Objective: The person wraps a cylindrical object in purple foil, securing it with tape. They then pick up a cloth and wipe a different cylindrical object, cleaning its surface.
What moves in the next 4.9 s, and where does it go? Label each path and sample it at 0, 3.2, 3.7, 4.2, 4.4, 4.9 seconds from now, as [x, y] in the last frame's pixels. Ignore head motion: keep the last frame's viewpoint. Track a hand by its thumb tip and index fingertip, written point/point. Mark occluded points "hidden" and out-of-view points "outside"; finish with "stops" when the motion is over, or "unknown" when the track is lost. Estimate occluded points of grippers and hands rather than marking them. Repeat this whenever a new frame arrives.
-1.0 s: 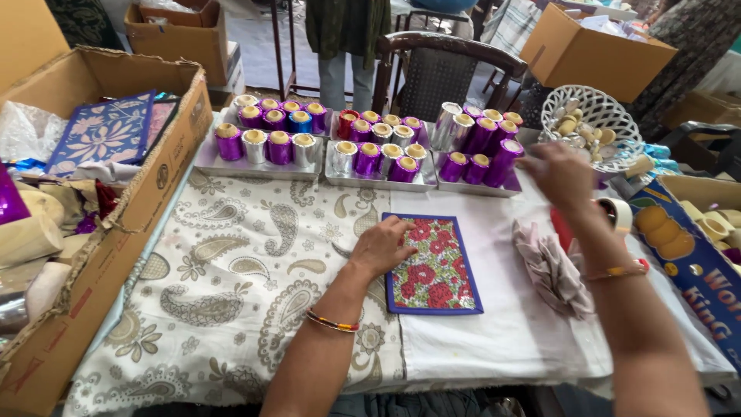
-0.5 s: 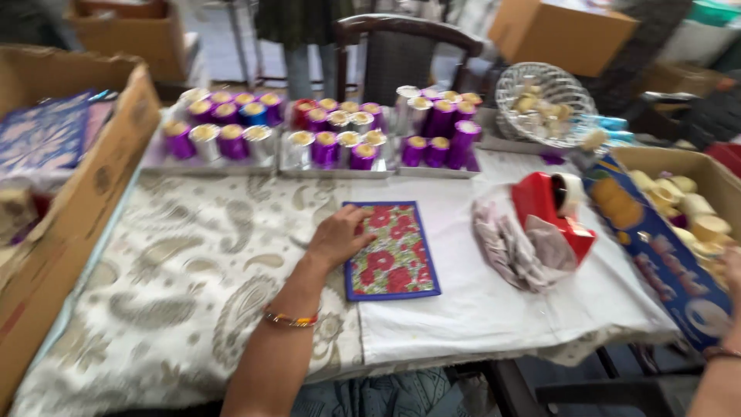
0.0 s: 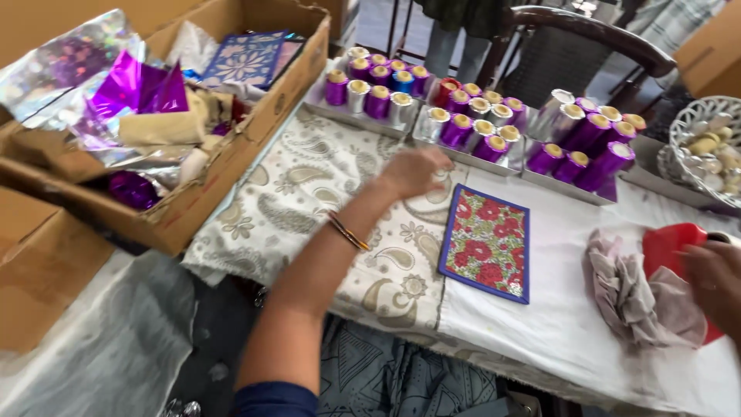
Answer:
beige cylindrical tube: hidden hidden hidden outside [465, 154] [494, 206]
beige cylindrical tube: hidden hidden hidden outside [501, 131] outside
right hand: [684, 260]/[689, 258] [449, 217]/[449, 209] [442, 215]/[444, 209] [454, 205]/[458, 193] [497, 203]/[533, 162] outside

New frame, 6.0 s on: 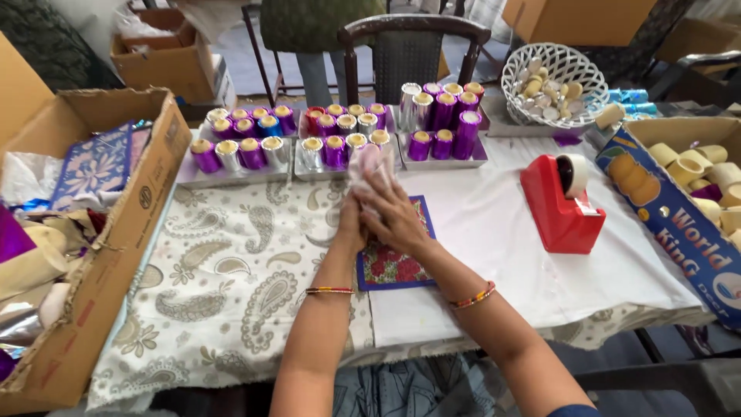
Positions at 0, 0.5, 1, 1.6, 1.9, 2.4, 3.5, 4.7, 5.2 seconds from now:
beige cylindrical tube: hidden hidden [385, 219] [378, 224] [378, 228] [368, 233] [357, 193] hidden [366, 210]
pale pink cloth: [372, 171] [362, 187] [400, 161] [384, 183] [370, 181] [368, 186] [375, 201] [378, 178] [382, 187]
left hand: [356, 182]/[375, 176] [343, 190]/[361, 179] [380, 191]/[391, 187] [368, 191]/[378, 182] [383, 195]/[387, 189] [356, 193]/[373, 186] [346, 186]/[356, 181] [355, 190]/[364, 180] [358, 186]/[365, 182]
right hand: [371, 211]/[361, 189] [367, 228]/[359, 196] [392, 194]/[394, 164] [385, 206]/[393, 170] [386, 205]/[386, 176] [373, 215]/[362, 203] [373, 212]/[373, 183] [377, 209]/[373, 182] [382, 201]/[391, 167]

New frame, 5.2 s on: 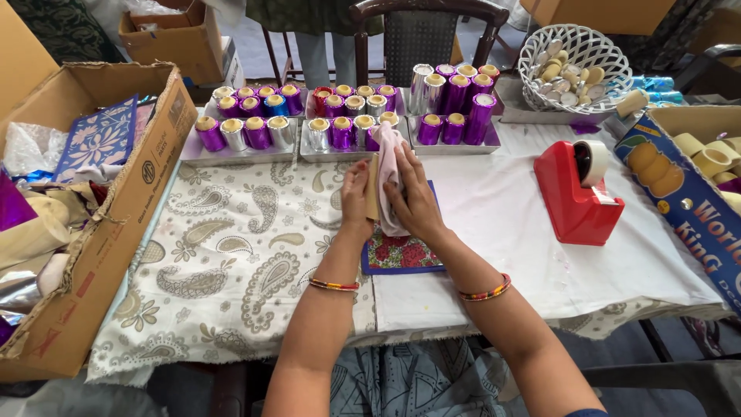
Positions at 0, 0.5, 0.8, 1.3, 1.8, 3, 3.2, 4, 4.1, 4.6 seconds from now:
beige cylindrical tube: [373, 191] [374, 179] [372, 200] [357, 162] [377, 177] hidden hidden [382, 185] [377, 188] [387, 195]
pale pink cloth: [389, 168] [392, 192] [380, 163] [373, 176] [398, 166] [377, 166] [378, 161] [399, 164] [389, 164] [400, 166]
left hand: [365, 166]/[372, 163] [363, 167]/[368, 163] [368, 169]/[366, 164] [350, 168]/[352, 163] [371, 168]/[375, 162] [356, 169]/[363, 164] [360, 169]/[371, 167] [380, 170]/[384, 163] [369, 169]/[378, 163] [375, 171]/[389, 161]
right hand: [389, 182]/[400, 146] [396, 184]/[390, 167] [388, 196]/[373, 179] [378, 198]/[372, 179] [398, 175]/[400, 147] [372, 193]/[383, 154] [369, 199]/[375, 159] [391, 176]/[396, 148] [386, 182]/[390, 154] [394, 173]/[408, 139]

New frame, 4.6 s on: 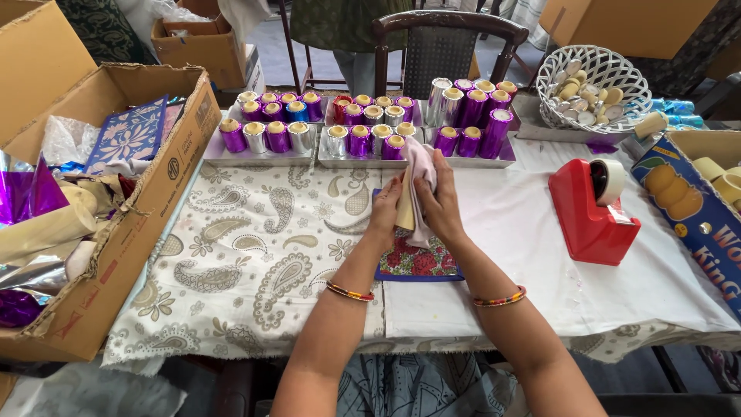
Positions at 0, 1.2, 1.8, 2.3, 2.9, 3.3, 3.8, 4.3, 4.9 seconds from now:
beige cylindrical tube: [405, 204] [413, 219] [406, 217] [401, 216] [402, 210] [421, 210] [406, 218] hidden hidden
pale pink cloth: [420, 176] [419, 178] [404, 173] [404, 170] [406, 164] [427, 164] [413, 162] [384, 162] [384, 170]
left hand: [396, 179]/[409, 171] [412, 181]/[417, 174] [401, 181]/[404, 174] [399, 182]/[402, 175] [398, 177]/[399, 173] [418, 188]/[419, 181] [407, 182]/[410, 180] [373, 172]/[391, 164] [373, 176]/[391, 170]
right hand: [414, 182]/[430, 150] [415, 183]/[418, 166] [400, 200]/[402, 170] [408, 194]/[408, 168] [410, 189]/[411, 164] [431, 178]/[425, 159] [408, 190]/[413, 162] [386, 211]/[385, 177] [388, 210]/[384, 178]

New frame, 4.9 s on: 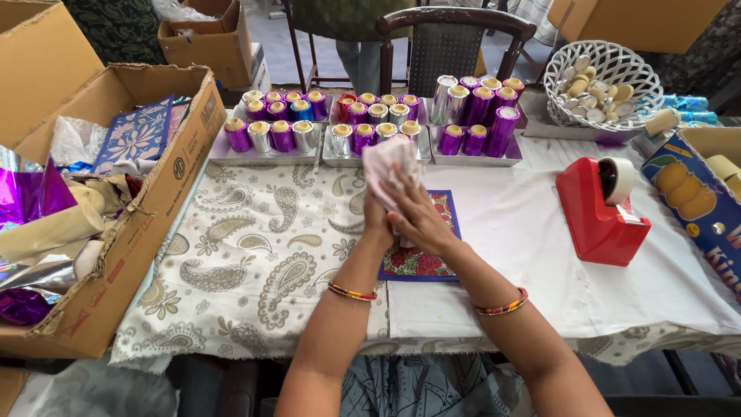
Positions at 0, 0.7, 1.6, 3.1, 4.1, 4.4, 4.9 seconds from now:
beige cylindrical tube: hidden hidden [415, 210] [413, 192] [415, 206] [401, 192] [410, 195]
pale pink cloth: [390, 168] [386, 175] [436, 150] [428, 159] [438, 147] [418, 163] [430, 159]
left hand: [379, 175]/[397, 168] [375, 175]/[379, 168] [419, 184]/[420, 176] [407, 177]/[408, 168] [418, 183]/[422, 181] [394, 175]/[399, 171] [400, 177]/[406, 174]
right hand: [394, 208]/[390, 176] [391, 210]/[391, 172] [422, 182]/[428, 150] [431, 177]/[441, 149] [429, 180]/[427, 156] [416, 185]/[419, 156] [425, 178]/[434, 152]

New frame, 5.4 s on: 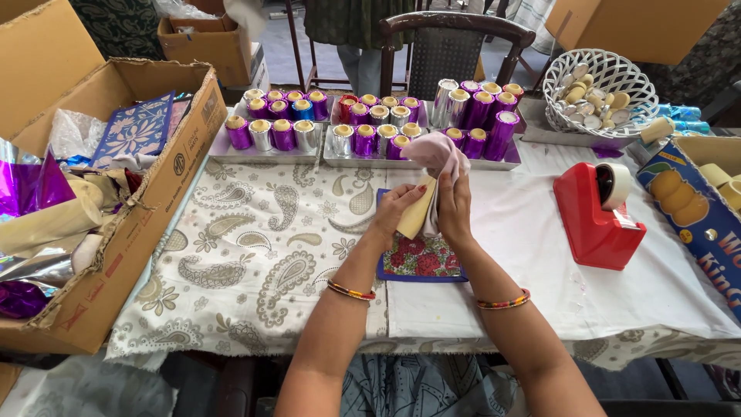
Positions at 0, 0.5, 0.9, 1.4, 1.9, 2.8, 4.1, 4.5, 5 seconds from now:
beige cylindrical tube: [417, 206] [407, 205] [399, 204] [403, 194] [414, 196] [409, 183] [414, 210] [421, 210] [421, 198]
pale pink cloth: [438, 159] [399, 175] [409, 177] [423, 184] [430, 194] [420, 189] [430, 178] [438, 178] [434, 172]
left hand: [420, 188]/[425, 191] [387, 179]/[401, 176] [391, 180]/[397, 174] [396, 178]/[399, 175] [411, 186]/[411, 181] [401, 181]/[409, 183] [420, 189]/[419, 186] [420, 189]/[427, 189] [434, 204]/[418, 184]
right hand: [443, 174]/[449, 153] [394, 205]/[395, 175] [411, 191]/[428, 155] [418, 184]/[439, 156] [434, 178]/[422, 178] [402, 202]/[412, 179] [428, 181]/[429, 173] [438, 181]/[442, 175] [435, 176]/[442, 165]

